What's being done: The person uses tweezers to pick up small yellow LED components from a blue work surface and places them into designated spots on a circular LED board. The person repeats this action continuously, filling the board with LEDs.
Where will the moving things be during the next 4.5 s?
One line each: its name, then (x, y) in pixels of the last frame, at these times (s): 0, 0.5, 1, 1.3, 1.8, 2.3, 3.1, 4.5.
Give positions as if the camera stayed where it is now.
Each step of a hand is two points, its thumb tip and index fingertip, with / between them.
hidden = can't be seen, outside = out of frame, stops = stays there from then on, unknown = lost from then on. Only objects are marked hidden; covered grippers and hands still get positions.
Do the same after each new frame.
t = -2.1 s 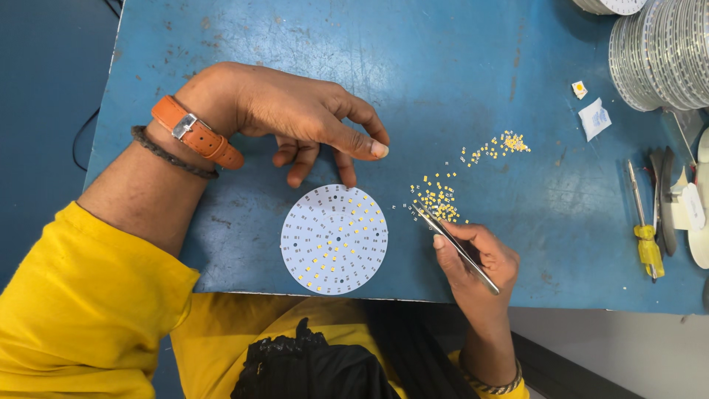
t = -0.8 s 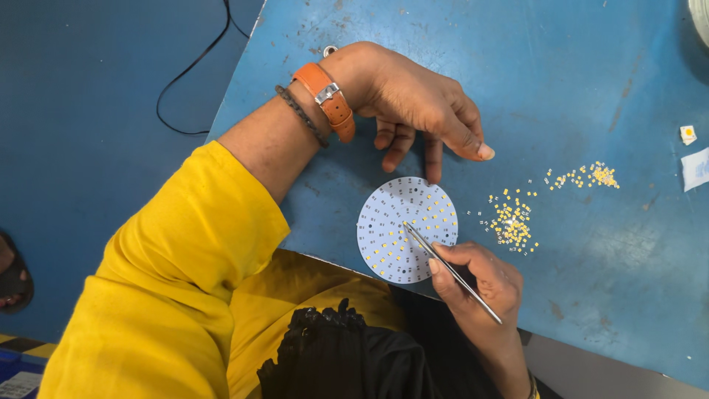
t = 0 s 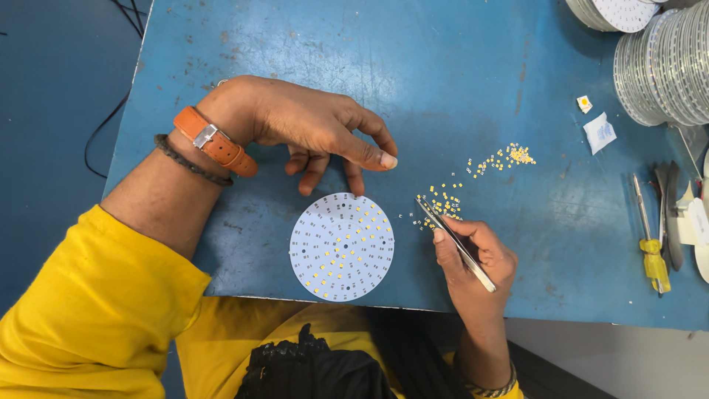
metal tweezers: (456, 245) (394, 281) (397, 274) (473, 247) (455, 244) (452, 249) (453, 248) (387, 266)
right hand: (437, 232)/(444, 221) (375, 266)/(384, 257) (380, 262)/(389, 250) (452, 228)/(457, 222) (439, 229)/(446, 221) (434, 235)/(442, 225) (434, 235)/(440, 224) (364, 254)/(375, 244)

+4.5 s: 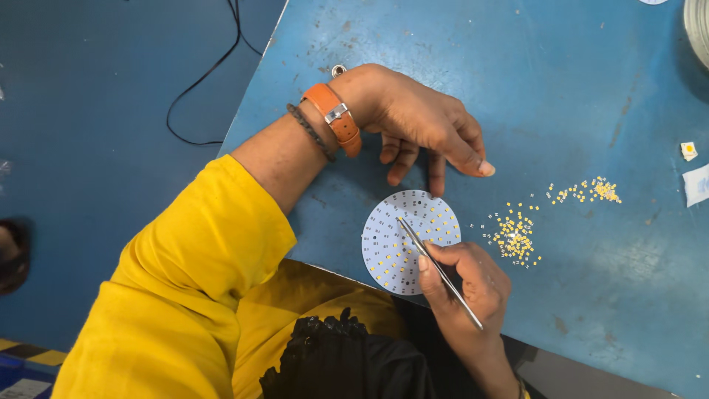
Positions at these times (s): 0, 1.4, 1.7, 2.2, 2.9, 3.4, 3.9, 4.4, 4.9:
metal tweezers: (441, 274) (526, 273) (498, 285) (440, 272) (519, 266) (512, 266) (438, 262) (456, 266) (510, 283)
left hand: (486, 176)/(468, 169) (469, 184)/(460, 168) (473, 180)/(463, 167) (485, 177)/(469, 164) (465, 184)/(456, 167) (463, 185)/(456, 166) (482, 176)/(471, 165) (477, 178)/(467, 167) (469, 183)/(458, 165)
right hand: (420, 257)/(432, 250) (510, 254)/(517, 245) (482, 263)/(489, 256) (419, 255)/(431, 246) (505, 248)/(514, 239) (497, 250)/(508, 240) (418, 247)/(432, 237) (439, 249)/(453, 240) (498, 263)/(511, 257)

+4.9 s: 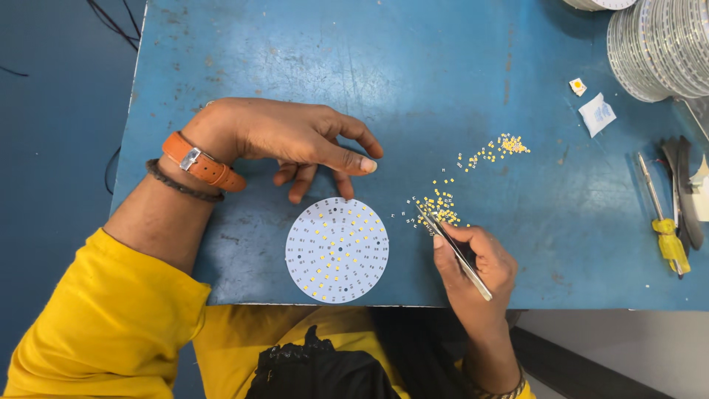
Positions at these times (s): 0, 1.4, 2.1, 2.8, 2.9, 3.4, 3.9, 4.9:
metal tweezers: (454, 250) (368, 245) (460, 228) (464, 229) (463, 230) (464, 227) (465, 223) (385, 251)
round white LED board: (337, 249) (348, 240) (343, 245) (337, 250) (337, 251) (340, 249) (341, 248) (350, 241)
left hand: (375, 172)/(374, 154) (386, 162)/(386, 151) (378, 167)/(380, 155) (372, 173)/(375, 156) (372, 172)/(375, 155) (374, 172)/(373, 155) (381, 173)/(375, 155) (388, 162)/(388, 152)
right hand: (439, 236)/(449, 227) (346, 236)/(355, 222) (442, 211)/(448, 206) (451, 212)/(459, 204) (451, 213)/(459, 205) (448, 213)/(455, 204) (450, 208)/(457, 200) (363, 245)/(369, 230)

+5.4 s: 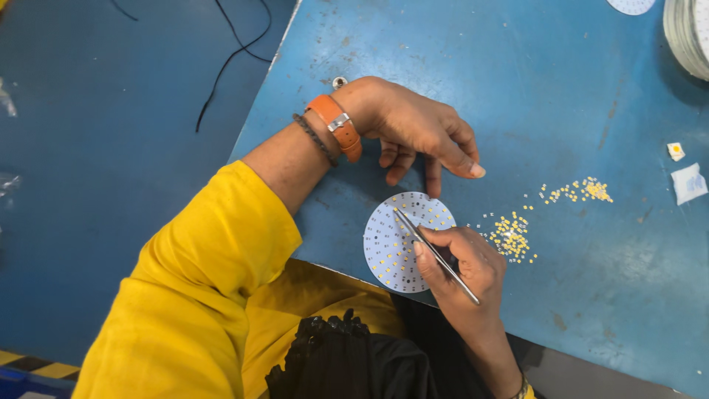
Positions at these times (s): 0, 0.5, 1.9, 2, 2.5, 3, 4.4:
metal tweezers: (436, 256) (540, 273) (524, 256) (513, 260) (443, 246) (458, 248) (557, 315)
round white LED board: (410, 242) (399, 248) (413, 240) (415, 239) (420, 237) (415, 238) (393, 247)
left hand: (477, 178)/(465, 167) (460, 187)/(453, 170) (479, 177)/(468, 166) (482, 176)/(471, 166) (488, 176)/(473, 163) (487, 176)/(473, 165) (459, 190)/(448, 166)
right hand: (418, 244)/(427, 230) (529, 251)/(533, 246) (527, 251)/(512, 251) (500, 247)/(494, 242) (422, 234)/(432, 225) (450, 238)/(454, 229) (540, 298)/(545, 291)

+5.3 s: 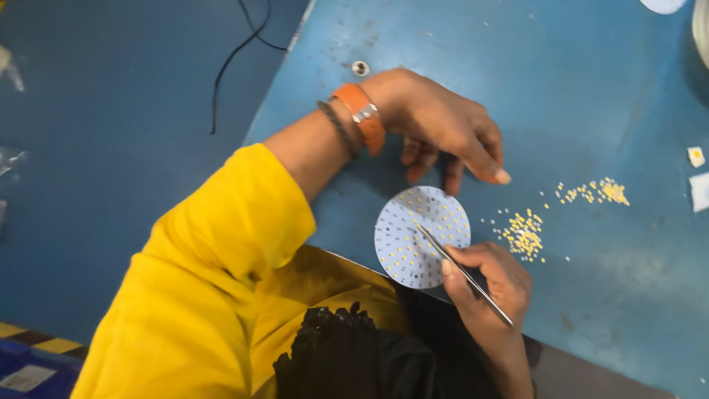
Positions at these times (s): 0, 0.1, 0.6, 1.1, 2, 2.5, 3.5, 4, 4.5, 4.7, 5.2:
metal tweezers: (465, 275) (458, 259) (451, 256) (533, 321) (509, 292) (438, 258) (542, 298) (521, 288) (512, 278) (521, 279) (520, 280)
round white LED board: (422, 237) (421, 240) (421, 241) (408, 252) (409, 255) (414, 250) (406, 256) stops
left hand: (502, 185)/(487, 175) (505, 189)/(489, 179) (507, 192)/(489, 183) (491, 210)/(478, 193) (490, 210)/(481, 197) (506, 205)/(489, 196) (488, 213)/(475, 194) stops
right hand: (450, 261)/(459, 253) (437, 249)/(447, 239) (430, 244)/(442, 233) (516, 302)/(525, 292) (488, 272)/(494, 263) (415, 247)/(428, 232) (531, 270)/(540, 267) (501, 267)/(512, 260) (494, 260)/(508, 248) (505, 259)/(515, 252) (506, 261)/(514, 253)

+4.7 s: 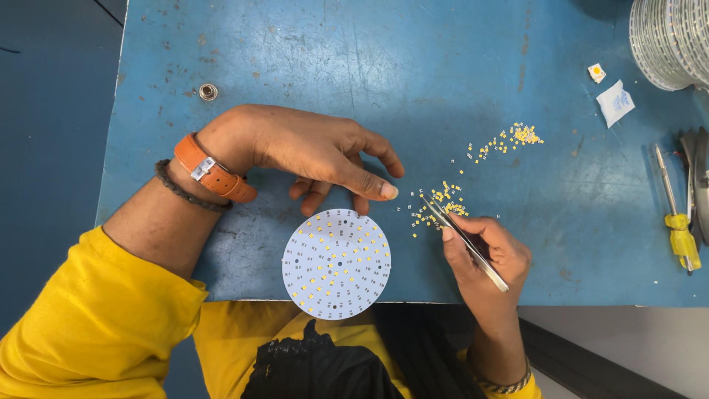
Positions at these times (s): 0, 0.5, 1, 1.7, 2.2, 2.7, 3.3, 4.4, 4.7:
metal tweezers: (465, 243) (465, 243) (400, 272) (432, 265) (479, 263) (467, 263) (458, 271) (450, 262) (482, 258)
left hand: (397, 200)/(395, 172) (396, 201)/(395, 173) (406, 187)/(405, 174) (404, 190)/(403, 174) (397, 202)/(394, 175) (392, 200)/(391, 170) (400, 195)/(400, 173) (402, 190)/(401, 172) (397, 199)/(393, 172)
right hand: (445, 227)/(453, 217) (447, 229)/(454, 218) (379, 266)/(385, 251) (405, 256)/(412, 241) (455, 249)/(460, 240) (447, 247)/(454, 234) (432, 263)/(435, 249) (423, 256)/(426, 238) (462, 248)/(467, 234)

